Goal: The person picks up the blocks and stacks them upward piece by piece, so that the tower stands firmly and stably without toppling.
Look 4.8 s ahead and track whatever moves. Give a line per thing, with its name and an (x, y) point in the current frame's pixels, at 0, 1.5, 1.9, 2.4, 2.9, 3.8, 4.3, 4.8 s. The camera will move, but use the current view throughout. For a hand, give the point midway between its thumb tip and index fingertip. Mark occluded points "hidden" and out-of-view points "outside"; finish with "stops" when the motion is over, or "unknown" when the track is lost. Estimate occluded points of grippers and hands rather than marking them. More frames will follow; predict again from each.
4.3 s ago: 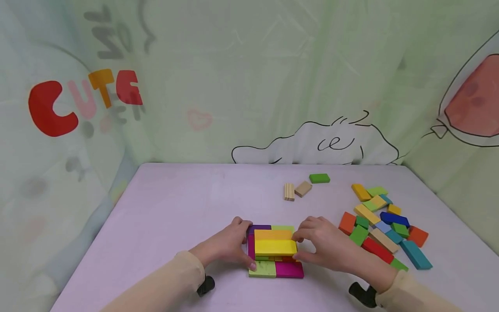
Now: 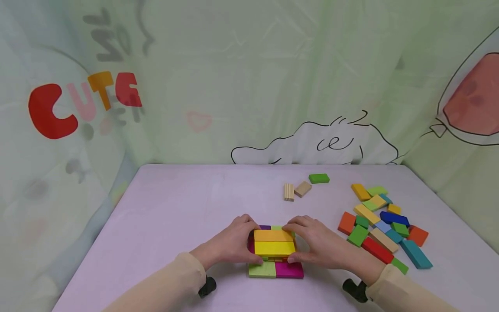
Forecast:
orange-red block: (346, 223) (329, 226) (328, 227) (326, 228) (323, 230) (276, 238) (272, 239) (272, 240)
right hand: (295, 244) (347, 229) (345, 231) (345, 231) (334, 229) (290, 241) (286, 243) (286, 238)

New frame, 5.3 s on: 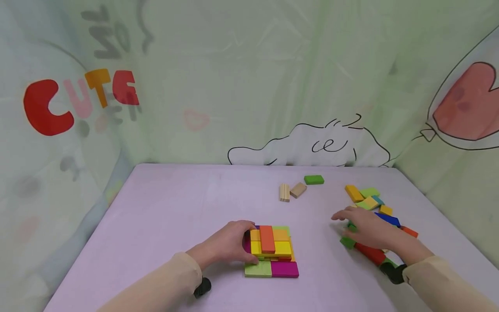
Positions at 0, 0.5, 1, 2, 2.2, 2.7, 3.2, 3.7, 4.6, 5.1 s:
green block: (349, 239) (347, 235) (327, 244) (292, 236) (285, 237) (281, 238) (280, 238) stops
red block: (370, 253) (370, 253) (370, 253) (370, 253) (370, 253) (370, 253) (370, 253) (370, 253) (346, 247) (337, 246)
right hand: (346, 228) (355, 238) (330, 241) (303, 240) (296, 240) (293, 241) (292, 243) (292, 238) unknown

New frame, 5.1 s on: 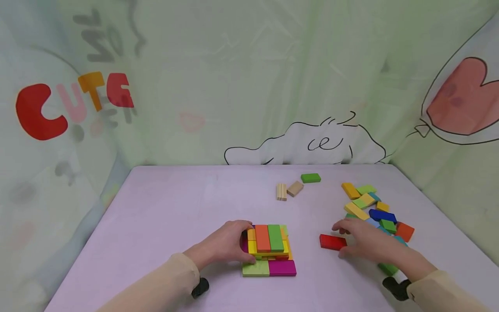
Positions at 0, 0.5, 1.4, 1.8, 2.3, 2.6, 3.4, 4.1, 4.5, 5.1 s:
red block: (333, 243) (330, 235) (269, 226) stops
plain wooden block: (372, 235) (372, 235) (372, 235) (372, 235) (372, 235) (372, 235) (372, 235) (372, 235) (372, 235) (356, 240)
right hand: (344, 243) (347, 240) (290, 229) (289, 230) (289, 232) (289, 232) (289, 233) (296, 224) (357, 217) (365, 245)

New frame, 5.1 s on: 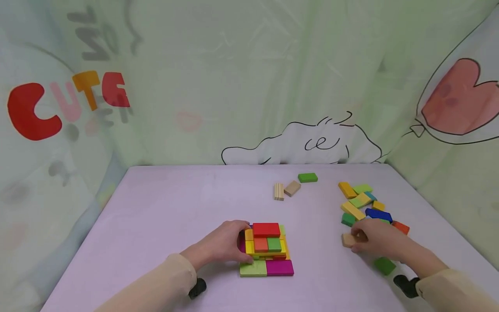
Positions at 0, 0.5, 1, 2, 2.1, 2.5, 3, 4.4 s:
plain wooden block: (352, 239) (338, 246) (330, 237) (269, 241) stops
right hand: (361, 244) (355, 249) (347, 243) (290, 244) (290, 244) (289, 241) (284, 237) (279, 235)

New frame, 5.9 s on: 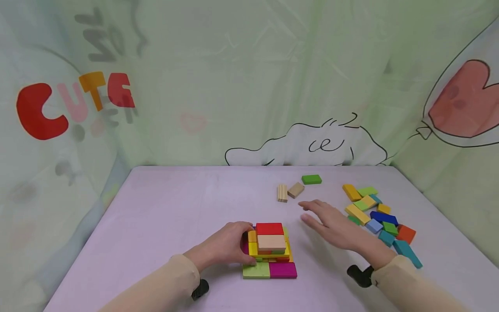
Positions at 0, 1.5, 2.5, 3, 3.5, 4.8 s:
pale yellow block: (358, 213) (325, 220) (278, 222) (271, 226) stops
right hand: (310, 212) (344, 223) (299, 226) (292, 229) (290, 230) (319, 183)

